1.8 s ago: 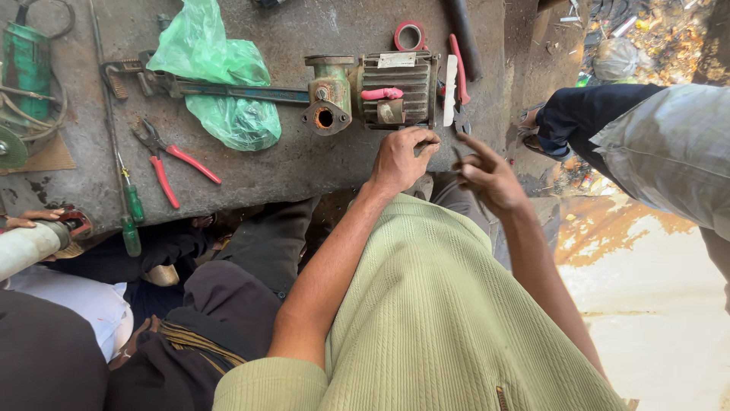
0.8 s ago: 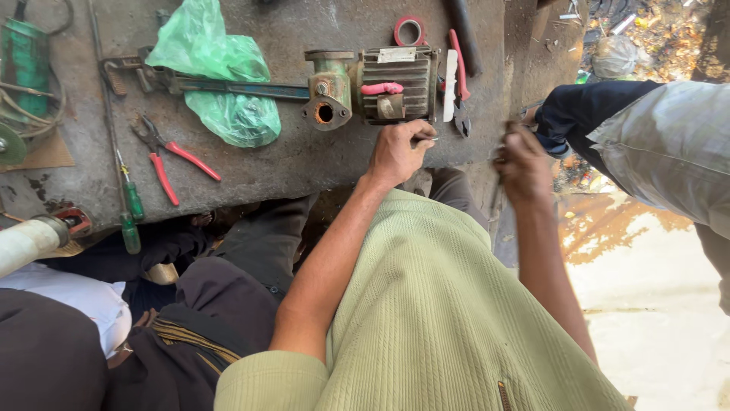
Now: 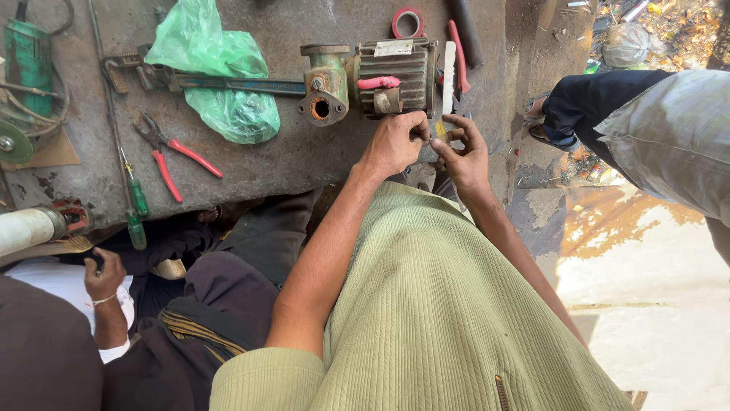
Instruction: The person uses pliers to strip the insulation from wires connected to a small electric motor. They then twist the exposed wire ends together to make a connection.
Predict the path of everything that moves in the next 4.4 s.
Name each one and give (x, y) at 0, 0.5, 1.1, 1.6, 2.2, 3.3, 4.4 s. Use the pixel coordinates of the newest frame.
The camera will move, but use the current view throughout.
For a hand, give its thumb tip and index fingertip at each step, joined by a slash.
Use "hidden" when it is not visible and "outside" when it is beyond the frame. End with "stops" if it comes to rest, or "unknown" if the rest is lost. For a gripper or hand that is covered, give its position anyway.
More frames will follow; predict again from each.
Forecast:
flat metal hacksaw blade: (445, 146) (529, 149) (442, 137) (504, 150) (486, 128) (519, 162) (448, 162)
right hand: (433, 143)/(445, 119) (517, 148)/(530, 122) (420, 152)/(422, 112) (478, 157)/(480, 123) (478, 130)/(472, 117) (512, 135)/(510, 114) (441, 139)/(438, 122)

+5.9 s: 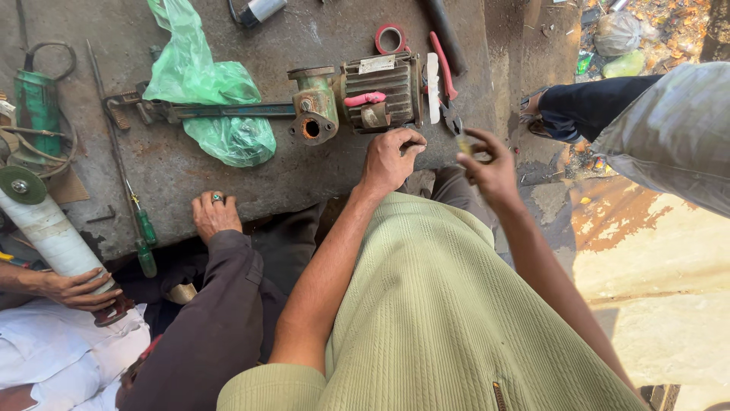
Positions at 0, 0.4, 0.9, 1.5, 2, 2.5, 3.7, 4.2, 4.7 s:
flat metal hacksaw blade: (467, 150) (438, 154) (506, 166) (440, 152) (466, 177) (464, 177) (453, 157) (461, 196) (457, 159)
left hand: (422, 148)/(422, 142) (420, 148)/(422, 143) (420, 150)/(421, 144) (412, 153)/(416, 142) (412, 152)/(418, 147) (399, 162)/(412, 158) (406, 157)/(418, 150) stops
right hand: (459, 157)/(469, 130) (427, 149)/(434, 127) (498, 138)/(510, 115) (418, 165)/(421, 134) (442, 185)/(444, 158) (450, 180)/(438, 168) (416, 176)/(440, 158) (431, 197)/(451, 187) (416, 177)/(436, 167)

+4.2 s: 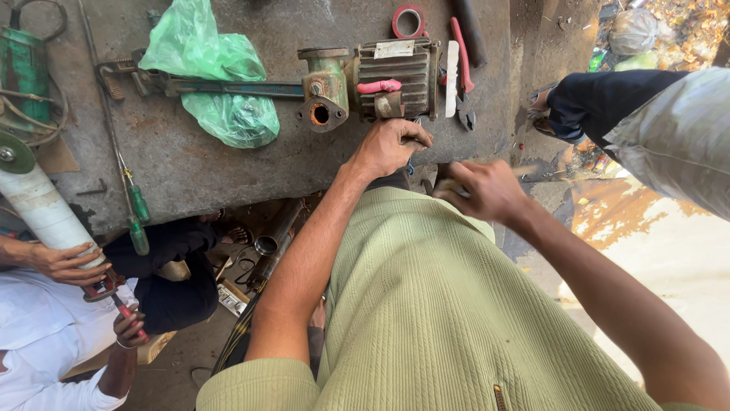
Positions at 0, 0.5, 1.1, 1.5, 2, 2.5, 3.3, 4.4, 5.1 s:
flat metal hacksaw blade: (468, 192) (467, 152) (446, 152) (477, 177) (472, 146) (481, 161) (472, 154) (461, 160) (513, 161)
thin motor lead wires: (413, 140) (413, 141) (413, 141) (416, 141) (423, 136) (428, 132) (425, 134) (422, 139) (421, 141)
left hand: (418, 146)/(430, 142) (417, 145)/(430, 140) (419, 145)/(430, 139) (430, 145)/(436, 138) (436, 139)/(438, 131) (440, 134)/(441, 128) (437, 136)/(440, 131) (434, 141)/(438, 134) (434, 145)/(434, 140)
right hand: (437, 191)/(458, 182) (423, 168)/(444, 159) (422, 162)/(439, 152) (472, 169)/(465, 165) (472, 132)/(465, 155) (482, 125)/(477, 141) (460, 141)/(458, 122) (442, 142)/(454, 142) (486, 157)/(498, 155)

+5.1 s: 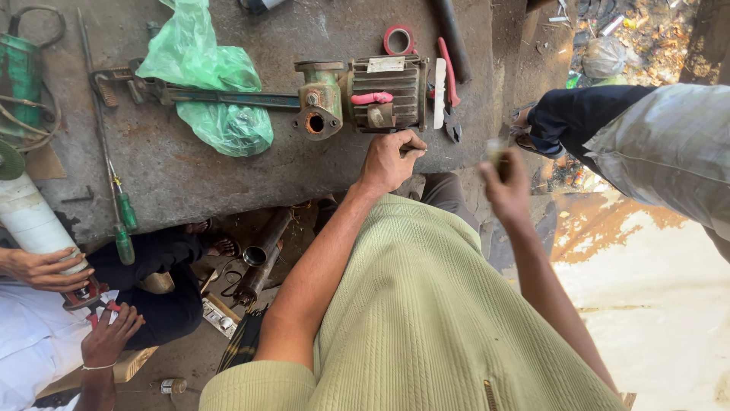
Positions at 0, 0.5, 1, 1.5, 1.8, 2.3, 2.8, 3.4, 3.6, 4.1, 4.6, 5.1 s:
flat metal hacksaw blade: (498, 169) (459, 178) (440, 159) (495, 182) (433, 170) (402, 154) (437, 151) (405, 152) (407, 150) (452, 147) (421, 150) (483, 163)
thin motor lead wires: (411, 148) (411, 145) (412, 147) (401, 137) (390, 139) (382, 147) (393, 142) (385, 144) (384, 144) (398, 141) stops
left hand: (423, 153)/(424, 148) (423, 149)/(424, 146) (422, 149)/(425, 144) (413, 142)/(416, 140) (390, 144)/(394, 141) (390, 152)/(394, 143) (392, 148)/(395, 143) (393, 150)/(397, 142) (396, 147)/(400, 140) (406, 150)/(409, 144) (407, 156)/(411, 152) (411, 155)/(415, 151)
right hand: (473, 164)/(484, 163) (456, 147)/(456, 151) (433, 137)/(434, 147) (511, 153)/(492, 152) (430, 180)/(427, 159) (396, 170)/(387, 142) (436, 157)/(432, 125) (401, 167)/(394, 137) (405, 163)/(399, 140) (436, 155)/(447, 123) (410, 158)/(424, 133) (466, 168)/(484, 140)

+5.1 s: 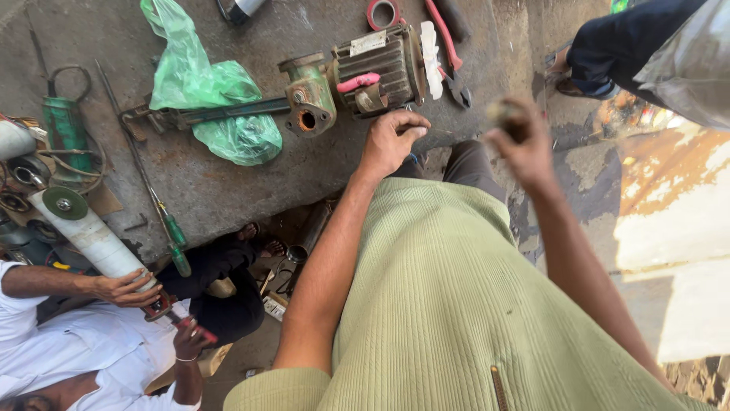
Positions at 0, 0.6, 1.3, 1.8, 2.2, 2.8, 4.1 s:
flat metal hacksaw blade: (504, 123) (479, 114) (465, 159) (456, 148) (554, 142) (462, 153) (441, 129)
left hand: (423, 131)/(426, 126) (430, 125)/(434, 118) (432, 124)/(432, 125) (431, 125)/(433, 125) (437, 123)/(435, 123) (434, 126)/(433, 123) (425, 130)/(427, 124)
right hand: (485, 133)/(501, 97) (463, 123)/(467, 95) (459, 134)/(454, 118) (450, 121)/(442, 116) (556, 106)/(550, 96) (452, 128)/(447, 112) (423, 130)/(442, 130)

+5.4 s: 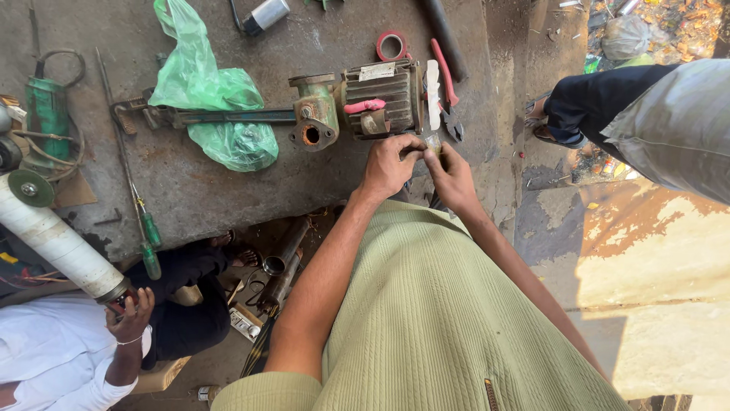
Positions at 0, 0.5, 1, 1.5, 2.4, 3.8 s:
flat metal hacksaw blade: (436, 160) (514, 183) (470, 165) (422, 144) (445, 136) (481, 112)
left hand: (423, 153)/(425, 146) (423, 157)/(422, 151) (402, 138)/(404, 132) (416, 137)/(415, 131) (430, 148)/(429, 140) (436, 141)/(433, 136)
right hand: (429, 148)/(431, 156) (526, 153)/(506, 159) (461, 173)/(453, 152) (423, 159)/(406, 135) (435, 148)/(441, 117) (470, 125)/(471, 88)

